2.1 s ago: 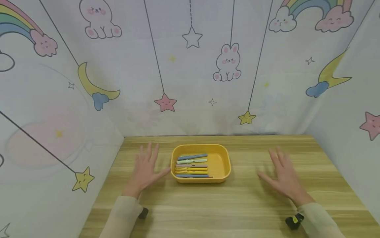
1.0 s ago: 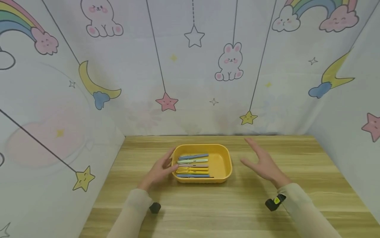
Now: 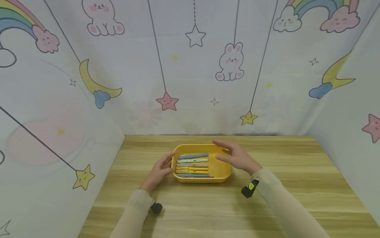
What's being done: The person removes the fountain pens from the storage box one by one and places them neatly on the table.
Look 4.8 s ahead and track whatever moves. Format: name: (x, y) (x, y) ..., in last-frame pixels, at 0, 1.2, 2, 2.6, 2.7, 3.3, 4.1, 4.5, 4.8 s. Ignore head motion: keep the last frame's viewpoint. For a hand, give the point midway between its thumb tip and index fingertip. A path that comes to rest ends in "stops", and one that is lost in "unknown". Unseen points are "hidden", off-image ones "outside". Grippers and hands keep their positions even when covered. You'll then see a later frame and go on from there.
right hand: (210, 148) (199, 152) (199, 153) (201, 154) (202, 154) (201, 156) (202, 156) stops

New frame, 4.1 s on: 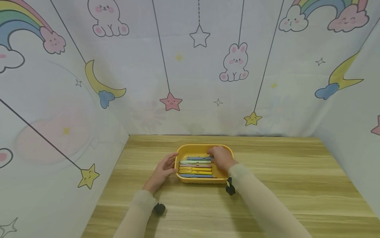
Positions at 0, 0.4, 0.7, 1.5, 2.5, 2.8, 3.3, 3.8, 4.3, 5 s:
blue fountain pen: (202, 159) (204, 156) (204, 156) (203, 153) (212, 151) (216, 150) (227, 147) (240, 144) (249, 145) (250, 154)
right hand: (206, 157) (207, 156) (207, 155) (206, 150) (215, 148) (220, 147) (231, 145) (243, 143) (252, 145) (252, 152)

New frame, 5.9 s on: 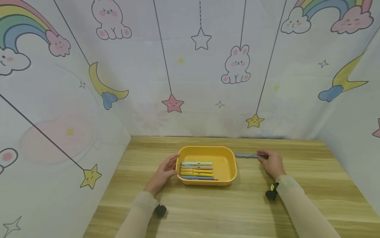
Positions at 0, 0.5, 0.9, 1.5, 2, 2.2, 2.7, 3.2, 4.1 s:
right hand: (253, 154) (253, 153) (253, 153) (251, 149) (234, 139) (226, 139) (209, 147) (206, 149) (202, 154)

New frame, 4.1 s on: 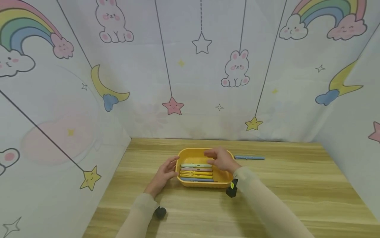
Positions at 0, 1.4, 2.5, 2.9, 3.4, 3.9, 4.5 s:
pale green fountain pen: (197, 165) (197, 165) (198, 166) (199, 163) (200, 163) (201, 160) (203, 158)
right hand: (202, 156) (202, 164) (202, 164) (200, 163) (201, 160) (203, 158) (206, 156)

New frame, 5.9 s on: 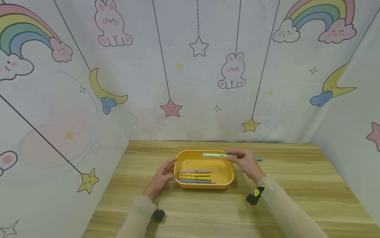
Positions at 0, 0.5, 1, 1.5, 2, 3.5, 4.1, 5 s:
pale green fountain pen: (220, 155) (231, 154) (242, 157) (249, 158) (251, 163) stops
right hand: (222, 154) (233, 153) (244, 155) (250, 157) (251, 162) stops

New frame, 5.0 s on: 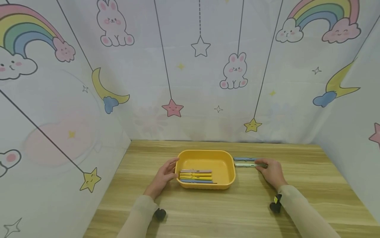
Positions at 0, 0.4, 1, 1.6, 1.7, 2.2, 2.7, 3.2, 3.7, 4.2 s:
right hand: (251, 163) (251, 163) (247, 157) (237, 153) (235, 152) (222, 151) (212, 153) (205, 156) (202, 162) (200, 166)

